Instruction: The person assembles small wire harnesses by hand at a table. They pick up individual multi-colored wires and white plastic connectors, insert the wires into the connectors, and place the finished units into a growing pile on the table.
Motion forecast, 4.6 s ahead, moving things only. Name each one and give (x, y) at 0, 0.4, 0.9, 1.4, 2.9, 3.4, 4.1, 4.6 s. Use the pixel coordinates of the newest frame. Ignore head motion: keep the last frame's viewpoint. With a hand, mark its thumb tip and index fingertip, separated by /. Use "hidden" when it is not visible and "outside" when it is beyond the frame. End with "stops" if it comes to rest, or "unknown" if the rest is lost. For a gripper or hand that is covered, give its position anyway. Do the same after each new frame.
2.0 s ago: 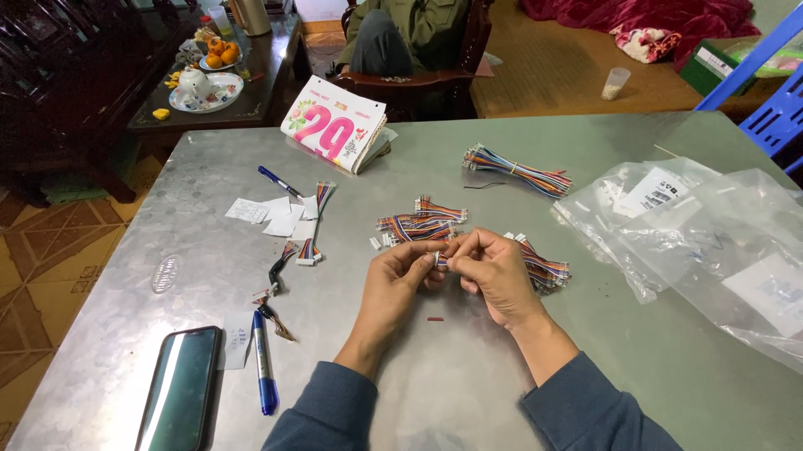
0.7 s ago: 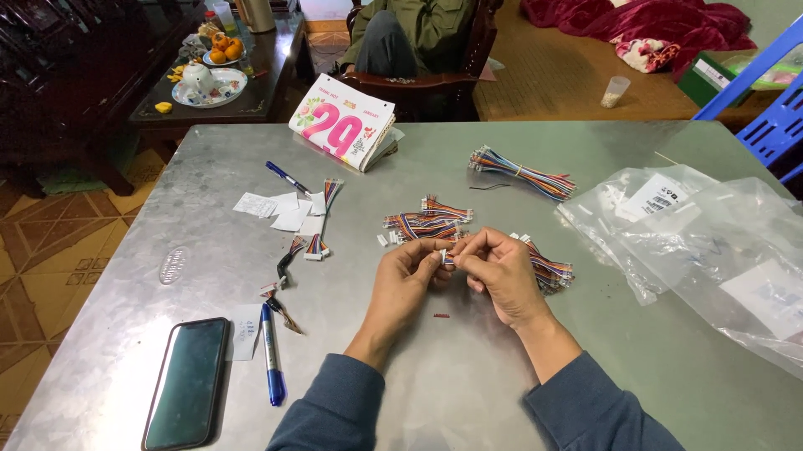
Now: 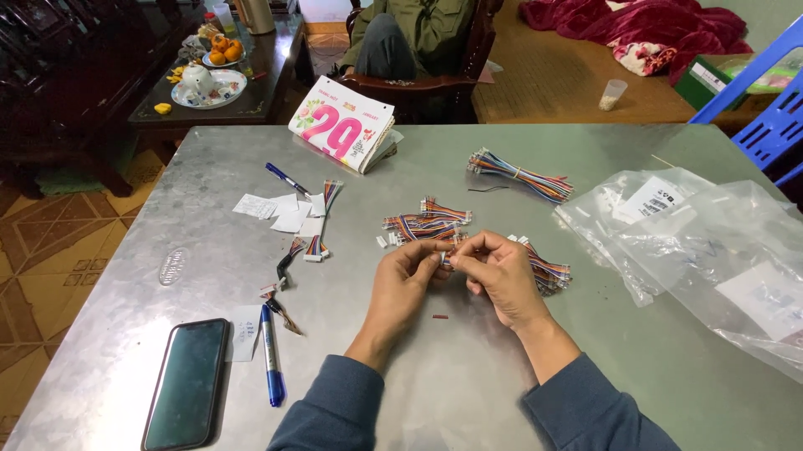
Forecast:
multi-colored wire harness: hidden hidden hidden hidden (460, 245) (463, 253) (482, 245) (484, 244)
left hand: (437, 256)/(450, 244) (434, 257)/(441, 227) (406, 264)/(410, 231) (419, 272)/(420, 246) (433, 264)/(442, 266) (446, 272)/(449, 269) (438, 274)/(439, 266) (441, 255)/(442, 249)
right hand: (451, 261)/(458, 258) (464, 257)/(465, 252) (477, 230)/(467, 214) (465, 230)/(460, 212) (447, 251)/(447, 258) (465, 241)/(462, 245) (467, 252)/(467, 250) (460, 249)/(463, 250)

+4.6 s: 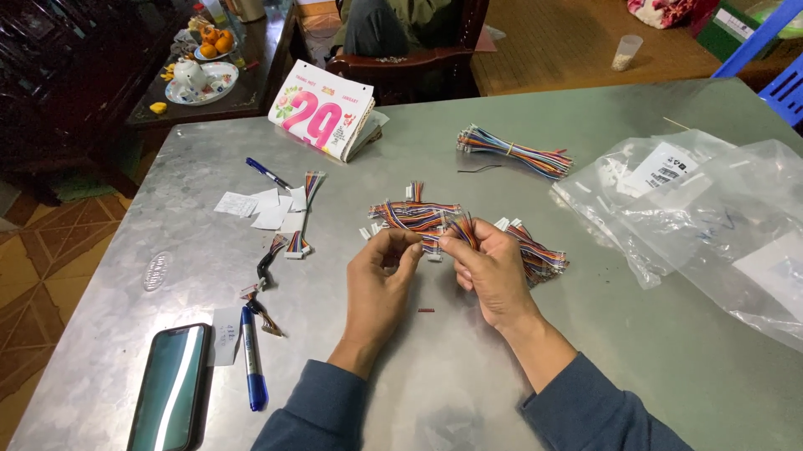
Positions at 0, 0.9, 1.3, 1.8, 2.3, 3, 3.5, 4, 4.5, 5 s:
multi-colored wire harness: (463, 232) (448, 234) (444, 237) (436, 240) (438, 238) (449, 237) stops
right hand: (436, 240)/(441, 240) (436, 246)/(435, 241) (432, 254)/(433, 248) (426, 259)/(428, 255) (429, 250)/(433, 249) (438, 254)/(440, 247) stops

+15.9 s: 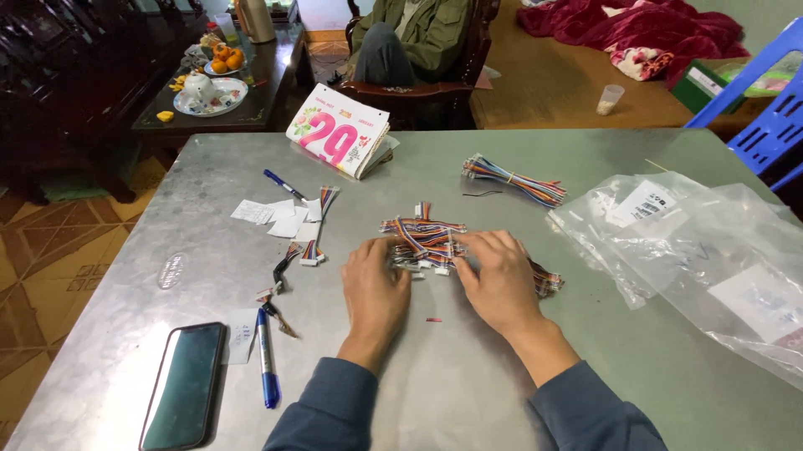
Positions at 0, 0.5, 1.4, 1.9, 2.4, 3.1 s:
multi-colored wire harness: hidden (439, 242) (446, 238) (473, 235) (448, 245) (477, 253)
left hand: (401, 274)/(402, 244) (410, 274)/(422, 248) (421, 271)/(424, 255) (424, 271)/(425, 246) (437, 262)/(436, 261) (417, 283)/(412, 276)
right hand: (459, 258)/(453, 239) (452, 253)/(447, 248) (465, 243)/(464, 240) (484, 243)/(480, 239) (446, 257)/(447, 259) (468, 242)/(471, 249)

